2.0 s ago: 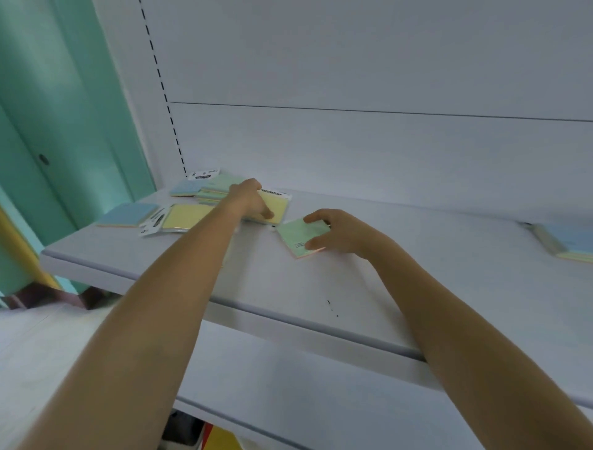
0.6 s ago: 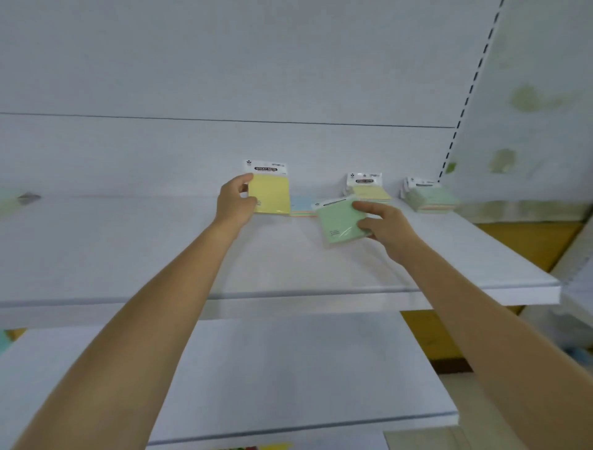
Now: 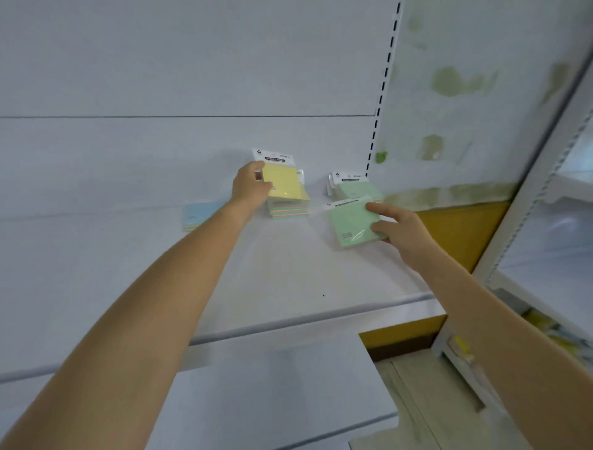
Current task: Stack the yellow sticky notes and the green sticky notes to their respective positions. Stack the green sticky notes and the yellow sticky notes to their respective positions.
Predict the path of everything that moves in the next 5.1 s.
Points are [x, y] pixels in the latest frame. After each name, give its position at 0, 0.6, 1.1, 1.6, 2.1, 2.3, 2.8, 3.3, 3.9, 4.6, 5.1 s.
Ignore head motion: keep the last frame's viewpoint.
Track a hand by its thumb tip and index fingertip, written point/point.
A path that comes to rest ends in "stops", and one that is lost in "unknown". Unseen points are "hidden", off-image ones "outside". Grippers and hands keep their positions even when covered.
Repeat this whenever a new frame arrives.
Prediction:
green sticky note pack: [355, 222] [366, 170] [348, 187] [341, 186] [362, 188] stops
left hand: [269, 187]/[263, 167] [311, 189]/[311, 180] [334, 241]/[331, 225] [328, 237]/[322, 221] [193, 255]/[193, 239] [12, 293]/[26, 272] outside outside outside outside outside
right hand: [372, 226]/[365, 205] [385, 178]/[384, 161] [373, 180]/[368, 175] [352, 185]/[351, 178] [189, 201]/[178, 180] [44, 240]/[36, 212] outside outside outside outside outside

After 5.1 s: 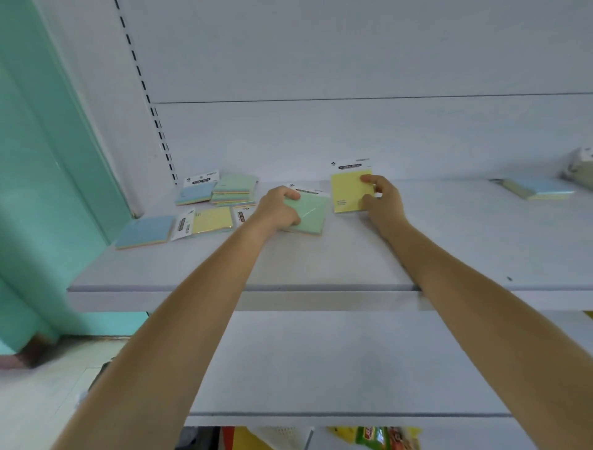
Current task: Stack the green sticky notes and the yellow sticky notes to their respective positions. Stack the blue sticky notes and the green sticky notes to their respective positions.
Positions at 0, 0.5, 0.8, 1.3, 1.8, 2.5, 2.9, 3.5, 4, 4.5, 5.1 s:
yellow sticky note pack: [351, 189] [491, 186] outside outside outside outside stops
green sticky note pack: [307, 212] [430, 182] [544, 184] [587, 161] [585, 153] outside outside outside outside stops
left hand: [298, 222]/[299, 199] [410, 193]/[420, 170] [525, 196]/[519, 167] [571, 170]/[560, 143] [573, 165]/[559, 144] outside outside outside outside [573, 194]/[544, 174] [309, 221]/[286, 207]
right hand: [368, 201]/[360, 179] [516, 199]/[503, 174] outside outside outside outside outside outside outside outside/[580, 214] [359, 221]/[342, 209]

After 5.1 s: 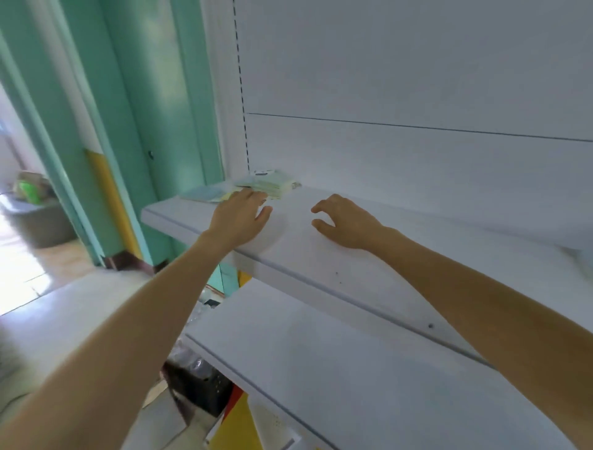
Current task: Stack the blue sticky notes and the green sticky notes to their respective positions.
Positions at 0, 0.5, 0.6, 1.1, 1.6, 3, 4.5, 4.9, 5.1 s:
blue sticky note pack: hidden [243, 174] [243, 174] [247, 176] [251, 176] [592, 238] outside stops
green sticky note pack: [274, 180] [274, 180] [271, 179] [279, 181] [283, 174] outside outside outside outside
left hand: [268, 205]/[263, 193] [209, 186]/[210, 182] [210, 184]/[213, 180] [247, 177]/[239, 172] [240, 179]/[251, 168] [573, 250]/[576, 219] outside outside outside
right hand: [313, 220]/[313, 209] [274, 175]/[285, 169] [272, 172]/[287, 168] [282, 183]/[290, 175] [291, 182]/[292, 166] outside outside outside outside

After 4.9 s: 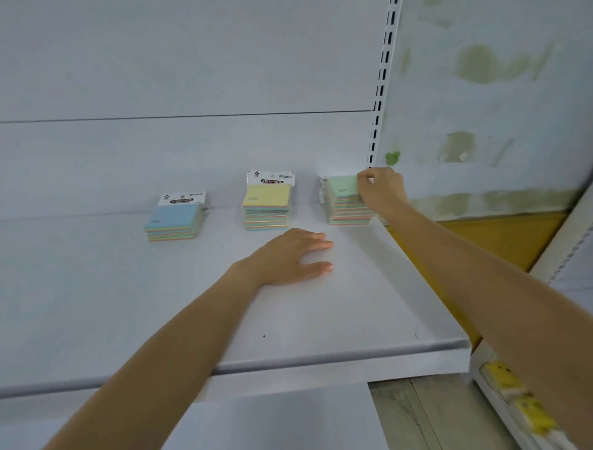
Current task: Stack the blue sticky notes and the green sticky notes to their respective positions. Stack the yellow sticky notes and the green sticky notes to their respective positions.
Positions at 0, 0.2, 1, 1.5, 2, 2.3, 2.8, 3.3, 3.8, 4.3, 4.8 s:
blue sticky note pack: outside outside outside outside outside outside outside outside outside outside [110, 211]
green sticky note pack: outside outside outside outside outside outside outside outside outside [21, 257] [177, 259]
left hand: [328, 266]/[332, 240] [328, 265]/[331, 241] [57, 272]/[83, 252] outside outside outside outside outside outside outside [92, 222]/[102, 194]
right hand: [365, 179]/[355, 183] [354, 187]/[354, 189] [76, 225]/[78, 197] outside outside outside outside outside outside [48, 275]/[62, 238] [204, 279]/[212, 240]

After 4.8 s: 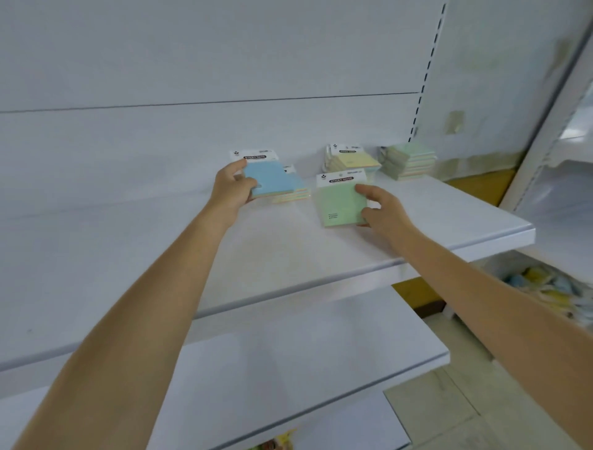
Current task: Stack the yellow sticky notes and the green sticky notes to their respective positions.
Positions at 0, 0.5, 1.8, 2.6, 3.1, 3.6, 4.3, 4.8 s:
blue sticky note pack: [265, 175] [284, 175] stops
green sticky note pack: [342, 201] [334, 165] [416, 142] [434, 140] hidden hidden hidden hidden
left hand: [256, 184]/[248, 163] [274, 177]/[265, 170] [417, 204]/[402, 193] [381, 203]/[371, 192] [136, 263]/[134, 249] outside outside outside
right hand: [366, 212]/[357, 187] [354, 173]/[343, 151] [433, 141]/[419, 137] [381, 157]/[365, 157] [169, 227]/[156, 206] outside outside outside

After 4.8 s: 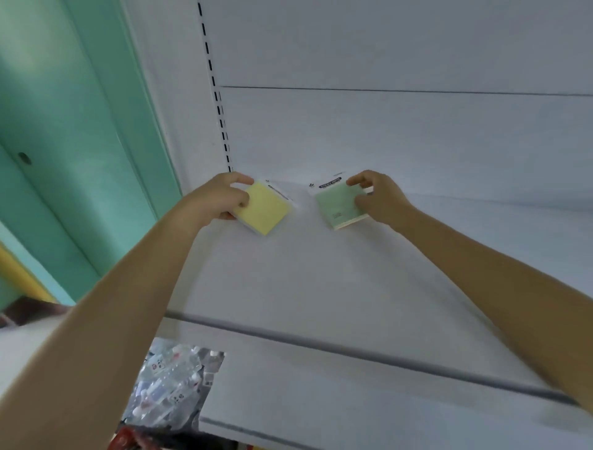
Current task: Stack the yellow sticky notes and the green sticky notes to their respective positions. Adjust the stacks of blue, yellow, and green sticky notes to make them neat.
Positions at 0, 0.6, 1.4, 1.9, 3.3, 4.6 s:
yellow sticky note pack: [262, 207] [502, 208] outside outside outside outside
green sticky note pack: [340, 203] outside outside outside outside outside
left hand: [246, 199]/[254, 180] [475, 206]/[483, 172] outside outside outside outside
right hand: [360, 197]/[348, 181] outside outside outside outside outside

